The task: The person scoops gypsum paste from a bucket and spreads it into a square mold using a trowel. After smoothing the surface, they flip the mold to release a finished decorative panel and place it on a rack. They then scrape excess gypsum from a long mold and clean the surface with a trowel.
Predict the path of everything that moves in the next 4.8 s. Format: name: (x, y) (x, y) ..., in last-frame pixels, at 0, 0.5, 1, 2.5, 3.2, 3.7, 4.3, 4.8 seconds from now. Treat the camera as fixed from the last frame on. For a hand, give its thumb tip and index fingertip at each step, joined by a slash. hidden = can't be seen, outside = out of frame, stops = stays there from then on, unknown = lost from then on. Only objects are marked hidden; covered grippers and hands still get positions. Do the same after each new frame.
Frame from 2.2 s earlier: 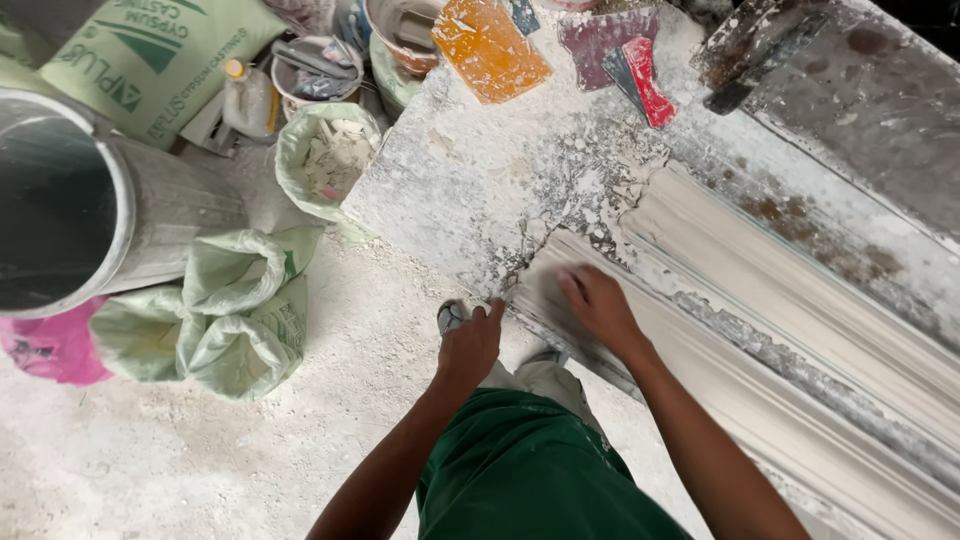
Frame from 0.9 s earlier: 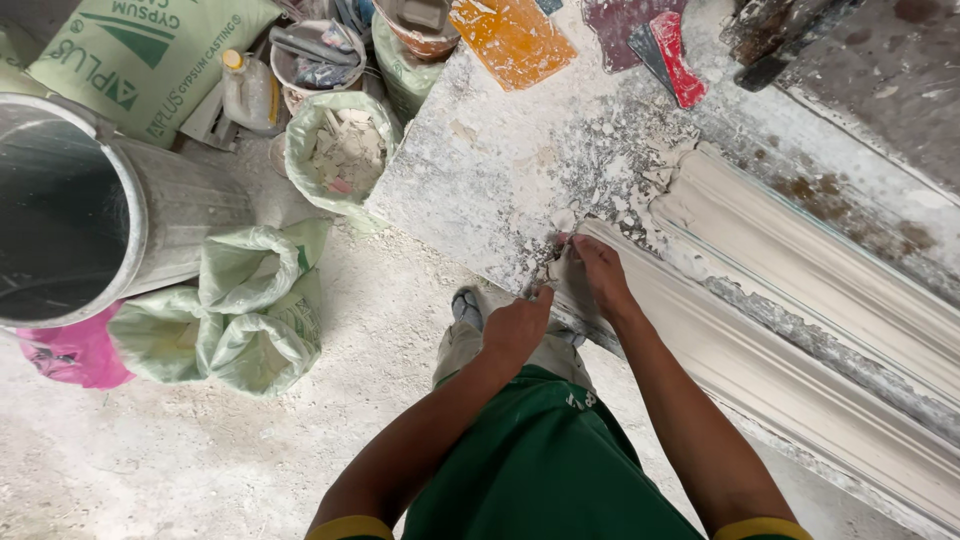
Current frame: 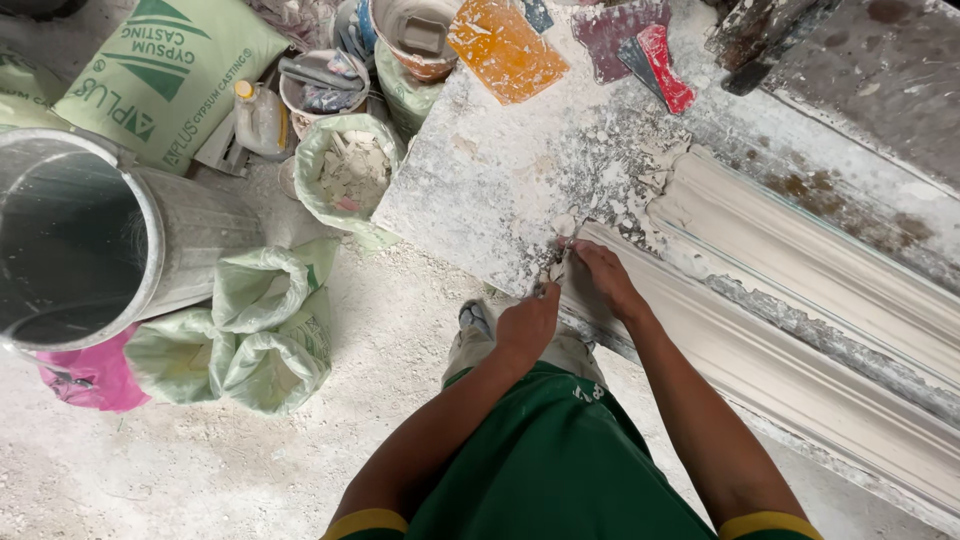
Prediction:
right hand: (582, 243)/(560, 244) (587, 243)/(559, 246) (589, 241)/(561, 243) (570, 251)/(557, 238) (578, 240)/(575, 261) (590, 264)/(601, 263) (583, 252)/(591, 250) (590, 272)/(593, 270)

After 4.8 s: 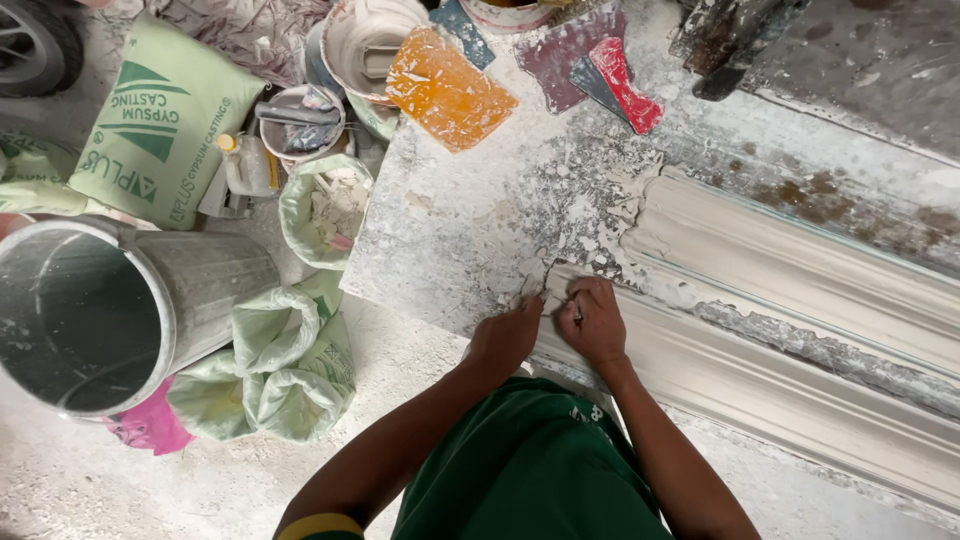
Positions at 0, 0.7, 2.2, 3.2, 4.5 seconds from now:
small plaster-covered putty knife: (535, 291) hidden (659, 336) (582, 291) (671, 334)
left hand: (528, 324)/(527, 310) (541, 304)/(539, 296) (623, 341)/(620, 309) (549, 307)/(551, 272) (639, 319)/(648, 317)
right hand: (571, 304)/(573, 302) (571, 302)/(573, 304) (670, 357)/(656, 321) (601, 318)/(588, 287) (760, 411)/(854, 442)

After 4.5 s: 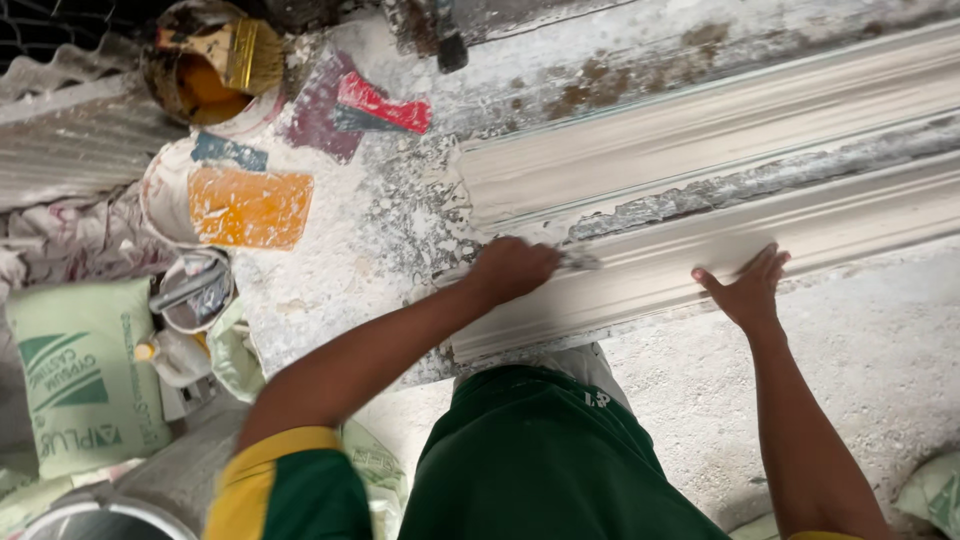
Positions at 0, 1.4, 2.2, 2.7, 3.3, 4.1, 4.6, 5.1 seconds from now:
small plaster-covered putty knife: (571, 261) (829, 189) outside outside outside outside outside outside
left hand: (538, 267)/(545, 260) (789, 190)/(817, 175) outside outside outside outside outside outside
right hand: (691, 269)/(781, 241) (927, 251)/(951, 230) outside outside outside outside outside outside

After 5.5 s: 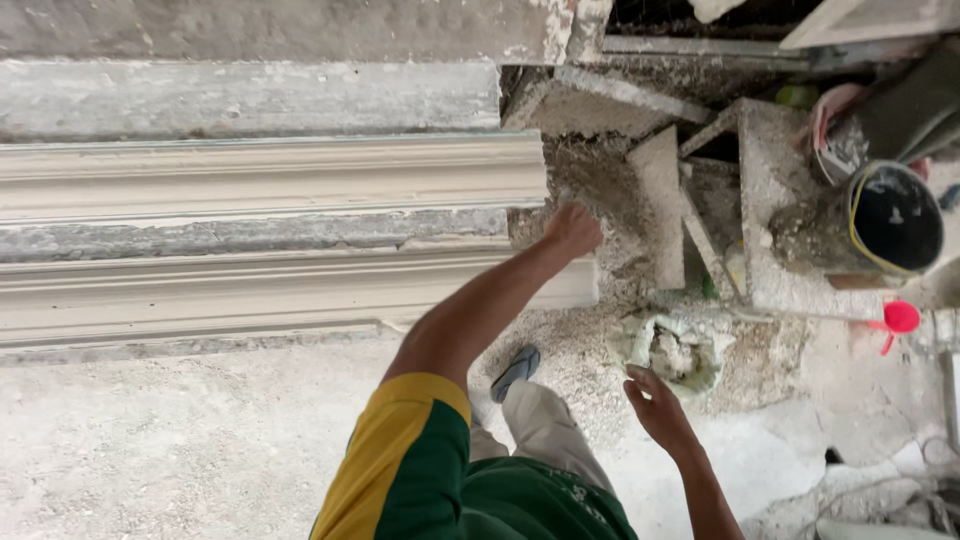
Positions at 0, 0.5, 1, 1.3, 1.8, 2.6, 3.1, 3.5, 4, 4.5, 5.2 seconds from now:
small plaster-covered putty knife: (546, 246) (541, 242) (536, 237) (527, 243) (530, 247) (642, 359) (618, 354) (608, 352) (600, 292) (625, 317) (628, 273)
left hand: (566, 230)/(557, 235) (541, 222)/(533, 231) (513, 228)/(522, 222) (501, 237)/(514, 232) (521, 245)/(535, 241) (534, 301)/(528, 293) (494, 257)/(480, 239) (493, 263)/(480, 241) stops
right hand: (630, 384)/(632, 369) (618, 378)/(617, 362) (641, 367)/(635, 354) (630, 346)/(623, 336) (613, 343)/(609, 332) (648, 385)/(634, 372) (609, 357)/(603, 345) (608, 347)/(603, 337) (611, 314)/(604, 307) (621, 323)/(615, 315) (628, 292)/(618, 292)

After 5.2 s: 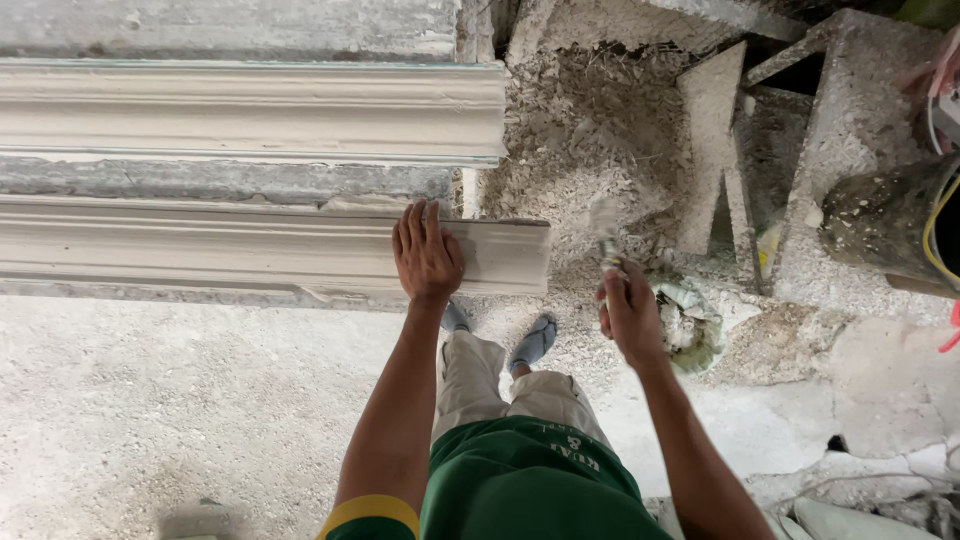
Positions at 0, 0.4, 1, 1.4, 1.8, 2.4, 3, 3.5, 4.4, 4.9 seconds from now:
small plaster-covered putty knife: (609, 249) (555, 292) (605, 307) (537, 216) (536, 200) (527, 195) (534, 180) (535, 122) (449, 236) (72, 395)
left hand: (444, 229)/(432, 199) (444, 228)/(433, 197) (459, 236)/(443, 204) (428, 109)/(411, 71) (418, 99)/(403, 56) (408, 98)/(392, 51) (408, 98)/(392, 48) (408, 102)/(393, 53) (389, 267)/(404, 246) (89, 409)/(118, 405)
right hand: (603, 274)/(595, 270) (577, 297)/(560, 320) (603, 319)/(602, 312) (548, 245)/(555, 235) (539, 224)/(544, 219) (544, 212)/(546, 201) (542, 188)/(545, 182) (541, 150)/(545, 138) (446, 279)/(455, 247) (167, 351)/(173, 337)

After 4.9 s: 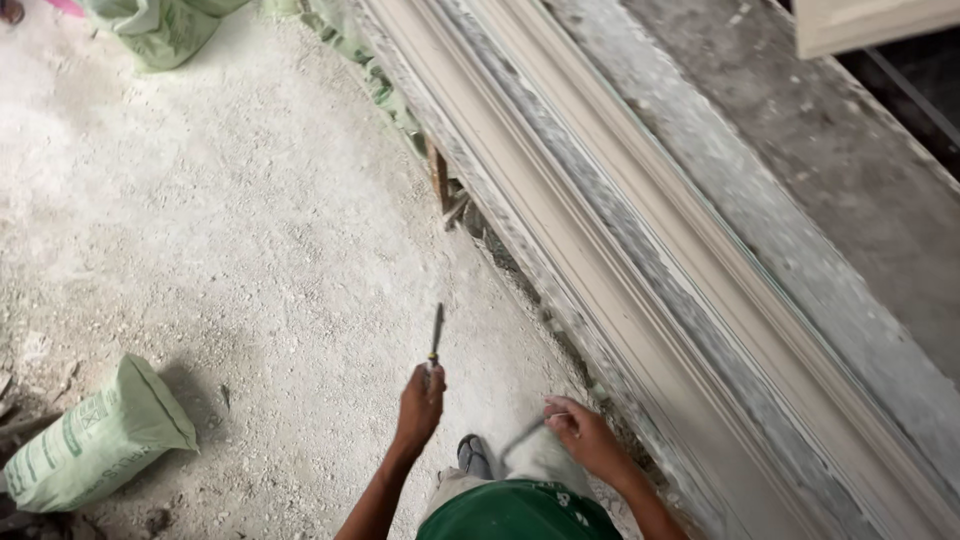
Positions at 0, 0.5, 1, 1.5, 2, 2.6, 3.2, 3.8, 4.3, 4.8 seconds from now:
small plaster-covered putty knife: (435, 345) (391, 259) (317, 37) outside outside outside outside outside (293, 21) outside
left hand: (441, 371)/(443, 381) (399, 277)/(389, 268) (326, 52)/(310, 31) outside outside outside outside outside (282, 25)/(290, 35) outside
right hand: (554, 420)/(549, 403) (518, 254)/(513, 259) (444, 71)/(446, 65) outside outside outside outside outside outside (406, 79)/(425, 65)

